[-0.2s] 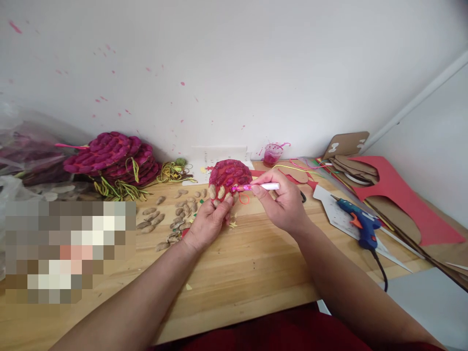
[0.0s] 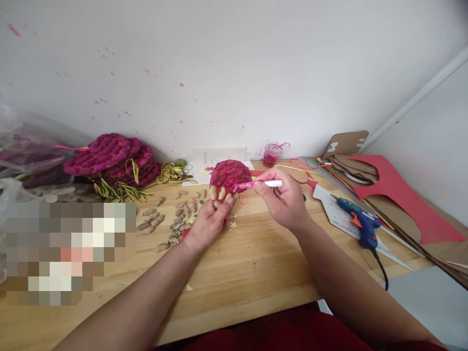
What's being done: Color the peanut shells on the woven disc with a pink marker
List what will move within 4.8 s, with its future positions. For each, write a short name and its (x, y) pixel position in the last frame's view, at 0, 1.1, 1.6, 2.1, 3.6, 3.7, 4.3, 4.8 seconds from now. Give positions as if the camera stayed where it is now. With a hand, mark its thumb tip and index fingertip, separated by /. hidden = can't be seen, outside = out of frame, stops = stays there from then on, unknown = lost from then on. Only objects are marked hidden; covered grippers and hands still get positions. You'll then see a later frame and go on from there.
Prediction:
left hand: (234, 197)/(227, 220) (235, 197)/(225, 212) (235, 196)/(224, 211) (234, 195)/(222, 203) stops

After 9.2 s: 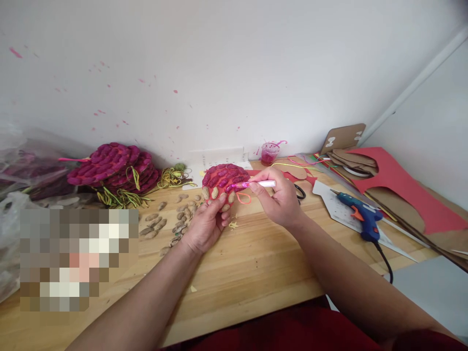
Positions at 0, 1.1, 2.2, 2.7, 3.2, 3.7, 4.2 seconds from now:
pink and white marker: (254, 184) (250, 187) (255, 185) (251, 187) (244, 196) (248, 190) (248, 191)
left hand: (230, 195)/(222, 202) (231, 196)/(223, 203) (234, 197)/(224, 204) (240, 203)/(229, 223) stops
right hand: (250, 184)/(252, 185) (248, 185)/(249, 186) (251, 183)/(254, 186) (247, 187)/(248, 188) (243, 197)/(242, 198) (243, 191)/(244, 189) (245, 191)/(246, 191)

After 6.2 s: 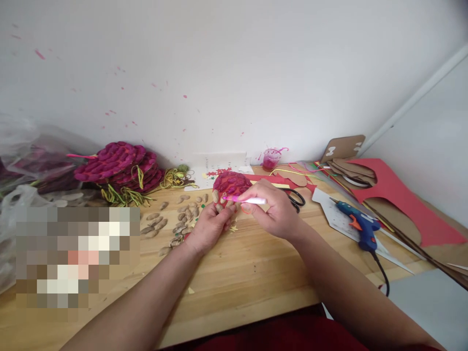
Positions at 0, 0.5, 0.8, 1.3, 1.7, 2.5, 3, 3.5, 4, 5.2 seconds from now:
pink and white marker: (246, 200) (296, 146) (282, 147) (280, 145) (283, 146) (241, 202) stops
right hand: (245, 201)/(241, 202) (290, 144)/(290, 146) (279, 148)/(280, 151) (275, 147)/(277, 149) (279, 140)/(280, 145) (234, 201)/(236, 203) (236, 202)/(237, 204) stops

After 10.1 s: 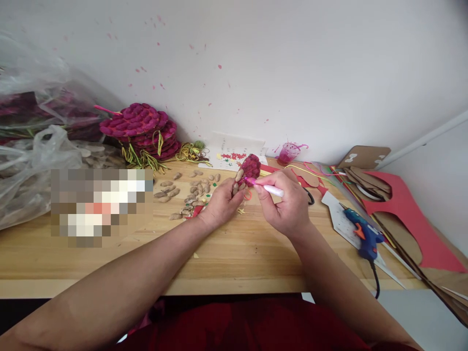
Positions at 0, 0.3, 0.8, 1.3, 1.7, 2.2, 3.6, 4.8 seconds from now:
magenta woven disc with peanut shells: (249, 170) (249, 170) (253, 171) (253, 172) (252, 172) (253, 173) (256, 173) (258, 173)
pink and white marker: (264, 186) (265, 186) (272, 179) (273, 181) (271, 183) (278, 178) (283, 174) (283, 172)
left hand: (242, 191)/(236, 195) (242, 191)/(236, 195) (245, 191)/(242, 194) (246, 190)/(243, 195) (246, 190)/(245, 192) (247, 191)/(244, 194) (253, 190)/(238, 195) (256, 191)/(238, 193)
right hand: (257, 187)/(255, 188) (258, 186)/(257, 187) (268, 176)/(268, 179) (267, 179)/(267, 183) (266, 180)/(266, 185) (271, 175)/(270, 179) (277, 167)/(276, 175) (278, 167)/(276, 173)

